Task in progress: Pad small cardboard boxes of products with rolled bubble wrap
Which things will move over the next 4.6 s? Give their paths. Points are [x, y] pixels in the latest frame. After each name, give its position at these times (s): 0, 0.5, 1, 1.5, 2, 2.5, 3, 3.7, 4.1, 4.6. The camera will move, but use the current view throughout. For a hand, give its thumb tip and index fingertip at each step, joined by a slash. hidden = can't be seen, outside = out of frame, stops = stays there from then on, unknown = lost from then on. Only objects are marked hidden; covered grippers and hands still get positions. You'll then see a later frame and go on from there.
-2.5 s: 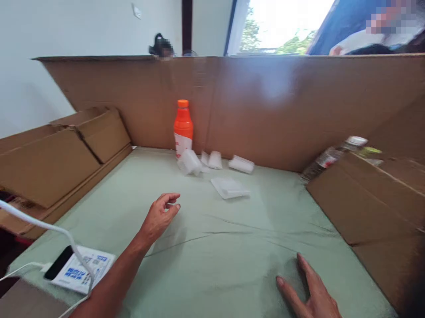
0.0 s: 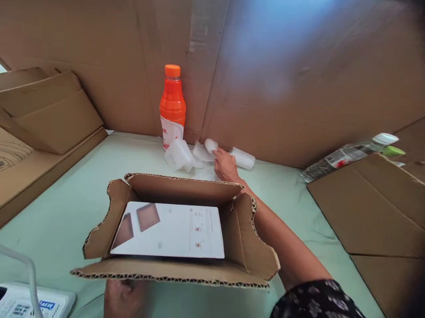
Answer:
small cardboard box with white product carton: [178, 234] [165, 215] [186, 217] [190, 189] stops
bubble wrap strip: [207, 150] [277, 229] [277, 229] [277, 229] [247, 248] [201, 257] outside [221, 312] [219, 314] [210, 310]
left hand: [152, 261]/[134, 241] [143, 258]/[129, 242] [151, 235]/[140, 218] [166, 228]/[154, 201] outside/[183, 267] [174, 273]/[169, 231] outside outside/[202, 282] outside outside
right hand: [216, 161]/[210, 153] [292, 289]/[289, 265] [217, 238]/[216, 220] [230, 219]/[227, 201] [234, 276]/[229, 259] [224, 252]/[221, 241] [242, 226]/[237, 222] outside outside outside

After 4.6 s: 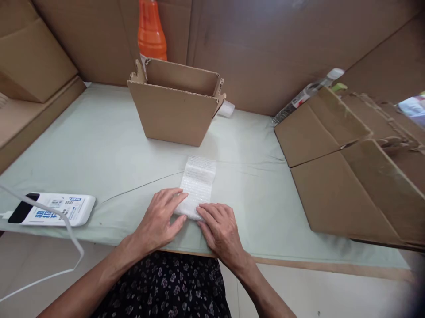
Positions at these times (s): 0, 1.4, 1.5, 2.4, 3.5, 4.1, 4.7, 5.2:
small cardboard box with white product carton: [176, 104] [176, 104] [176, 104] [192, 149] [190, 151] [253, 155] [291, 141] [314, 129]
bubble wrap strip: [197, 188] [191, 209] [195, 208] [318, 169] [234, 158] [286, 164] hidden hidden
left hand: [182, 211]/[188, 195] [187, 208]/[183, 182] [191, 207]/[190, 181] [183, 172]/[195, 178] [166, 187]/[181, 174] [192, 174]/[188, 163] [241, 136]/[238, 127] unknown
right hand: [201, 219]/[195, 212] [199, 216]/[197, 197] [203, 215]/[198, 200] [330, 180]/[345, 149] [257, 152]/[247, 149] [255, 186]/[259, 187] [278, 183]/[293, 171] [275, 174]/[286, 162]

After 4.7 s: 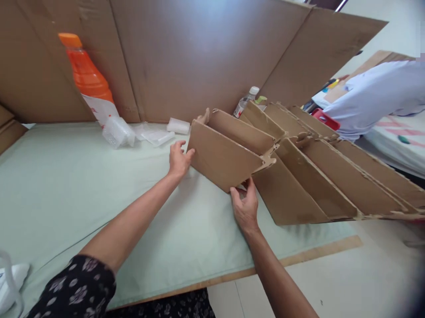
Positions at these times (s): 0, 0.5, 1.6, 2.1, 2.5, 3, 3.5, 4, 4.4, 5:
small cardboard box with white product carton: [227, 150] [244, 136] [243, 132] stops
small cardboard box with snack packets: outside outside outside outside outside outside [90, 184] [142, 174] [145, 173] [126, 166]
bubble wrap strip: [178, 126] [178, 126] [178, 126] [178, 126] [178, 126] [178, 126] [178, 126] [178, 126] [178, 126] [215, 156]
right hand: [232, 188]/[241, 174] [233, 178]/[239, 165] [204, 196]/[203, 182] unknown

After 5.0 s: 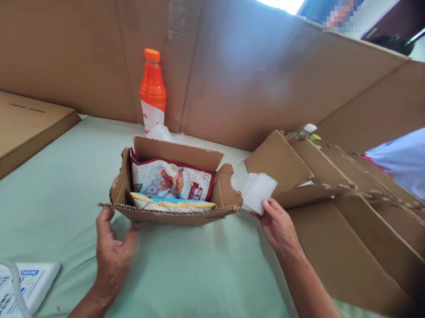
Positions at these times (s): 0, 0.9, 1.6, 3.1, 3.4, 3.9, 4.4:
small cardboard box with snack packets: [173, 185] [185, 160] stops
bubble wrap strip: [258, 192] [181, 270] [190, 271] [177, 296] [172, 296] [167, 269] [167, 267]
left hand: [136, 222]/[116, 202] [163, 275]/[165, 255] [120, 257]/[110, 225] [167, 204]/[170, 195] [142, 275]/[172, 266] [145, 311]/[151, 280] outside/[151, 288]
right hand: [261, 197]/[255, 196] [217, 279]/[216, 255] [252, 254]/[253, 238] outside outside outside/[202, 298] [183, 314]/[170, 306]

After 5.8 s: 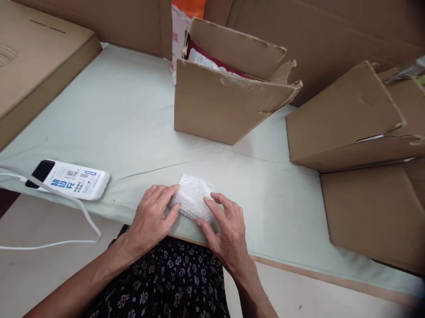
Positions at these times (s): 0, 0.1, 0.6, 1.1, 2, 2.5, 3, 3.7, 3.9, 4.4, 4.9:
small cardboard box with snack packets: [229, 86] [229, 86] [229, 86] [229, 86] [238, 81] [235, 65] [242, 97] [277, 178] [377, 232] [400, 218] [407, 220]
bubble wrap strip: [194, 197] [192, 197] [199, 208] [259, 185] [207, 76] [214, 71] [237, 123] [256, 167] hidden hidden hidden
left hand: [176, 202]/[181, 188] [176, 202]/[178, 185] [192, 212]/[189, 175] [211, 117]/[230, 60] [197, 114]/[213, 114] [184, 109]/[177, 59] [204, 124]/[199, 102] [235, 172]/[222, 153] [297, 190]/[291, 168] [305, 215]/[311, 187] [296, 224]/[309, 200]
right hand: [201, 215]/[200, 200] [198, 215]/[196, 201] [206, 223]/[207, 196] [262, 190]/[263, 180] [219, 91]/[213, 97] [298, 52]/[291, 47] [261, 138]/[262, 132] [285, 226]/[291, 218] [310, 273]/[344, 273] [302, 255]/[331, 245] unknown

